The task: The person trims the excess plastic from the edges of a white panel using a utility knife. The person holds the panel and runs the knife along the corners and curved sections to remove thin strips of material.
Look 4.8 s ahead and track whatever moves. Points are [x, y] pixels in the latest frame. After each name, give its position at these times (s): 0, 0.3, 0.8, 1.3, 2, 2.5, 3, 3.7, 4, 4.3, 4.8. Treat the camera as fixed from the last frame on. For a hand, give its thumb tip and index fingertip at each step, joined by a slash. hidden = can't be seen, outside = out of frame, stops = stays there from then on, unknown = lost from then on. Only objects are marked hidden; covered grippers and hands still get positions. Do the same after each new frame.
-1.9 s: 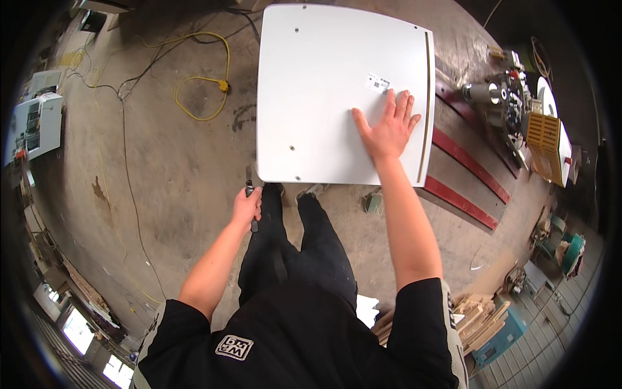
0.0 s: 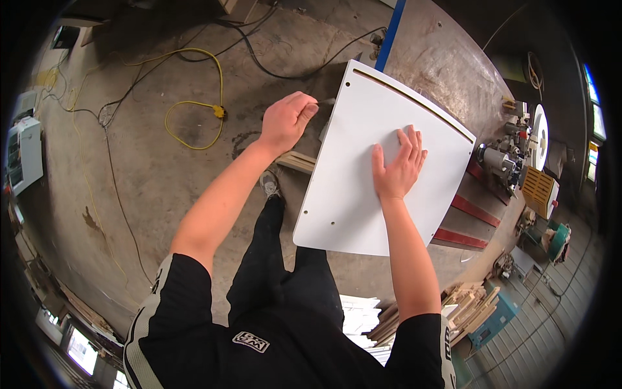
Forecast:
black utility knife: [303, 107] [316, 60] [312, 76] [304, 80] [312, 42] [310, 36] [320, 58] [308, 102] [293, 153] [319, 60] [286, 172]
left hand: [318, 106]/[312, 103] [345, 65]/[336, 65] [339, 94]/[330, 90] [336, 97]/[320, 93] [345, 50]/[332, 50] [350, 46]/[332, 46] [333, 53]/[327, 61] [326, 105]/[342, 106] [311, 147]/[325, 147] [349, 62]/[353, 60] [303, 169]/[320, 170]

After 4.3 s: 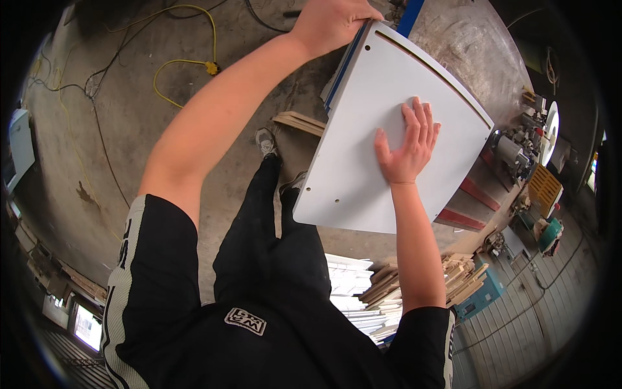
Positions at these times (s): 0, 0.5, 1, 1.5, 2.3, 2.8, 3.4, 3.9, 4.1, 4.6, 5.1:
white panel with drilled holes and a groove: [392, 132] [392, 132] [389, 131] [388, 131] [390, 134] [391, 138] [386, 157] stops
black utility knife: [332, 17] [287, 145] [303, 120] [317, 49] [285, 143] [280, 195] [275, 191] [274, 214] [267, 197] [281, 214] [307, 223]
left hand: [369, 23]/[375, 21] [306, 141]/[327, 144] [322, 121]/[338, 122] [340, 58]/[354, 55] [305, 145]/[316, 144] [297, 201]/[307, 200] [294, 192]/[304, 191] [287, 209]/[288, 206] [291, 197]/[297, 193] [289, 205]/[293, 203] [314, 214]/[311, 214]
right hand: [381, 130]/[402, 107] [384, 126]/[403, 107] [390, 122]/[406, 103] [393, 121]/[407, 104] [394, 120]/[407, 102] [397, 114]/[411, 97] [379, 157]/[378, 133] [380, 150]/[380, 128] stops

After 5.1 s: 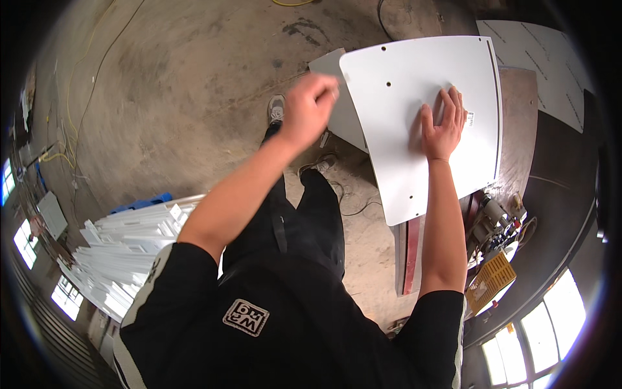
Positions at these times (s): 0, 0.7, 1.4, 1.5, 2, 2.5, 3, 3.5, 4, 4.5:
white panel with drilled holes and a groove: [426, 116] [424, 118] [425, 118] [426, 118] [426, 117] [425, 110] [426, 104] stops
black utility knife: [319, 95] [316, 80] [334, 134] [337, 145] [335, 123] [316, 79] [344, 152] [316, 87] [331, 73] [350, 207]
left hand: [336, 93]/[336, 88] [334, 78]/[340, 72] [355, 128]/[365, 127] [357, 133]/[365, 131] [353, 115]/[361, 117] [331, 78]/[331, 68] [363, 149]/[372, 149] [337, 83]/[337, 75] [351, 70]/[359, 68] [363, 205]/[371, 203]
right hand: [425, 108]/[440, 91] [438, 162]/[450, 142] [439, 162]/[450, 142] [439, 162]/[451, 143] [439, 161]/[451, 142] [437, 151]/[449, 134] [435, 140]/[449, 126] stops

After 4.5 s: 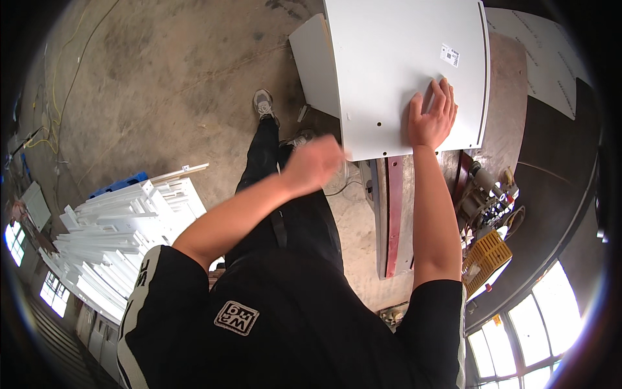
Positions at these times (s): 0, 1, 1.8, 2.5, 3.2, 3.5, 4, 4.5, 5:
white panel with drilled holes and a groove: [406, 54] hidden [403, 55] [406, 59] [407, 60] [407, 59] [405, 56] [394, 66] [413, 73]
black utility knife: [321, 161] [295, 146] outside outside outside [305, 15] [325, 154] [258, 52] [280, 19]
left hand: [336, 159]/[346, 156] [308, 148]/[298, 154] outside outside outside [328, 6]/[321, 15] [345, 158]/[334, 149] [278, 29]/[277, 31] outside/[294, 3]

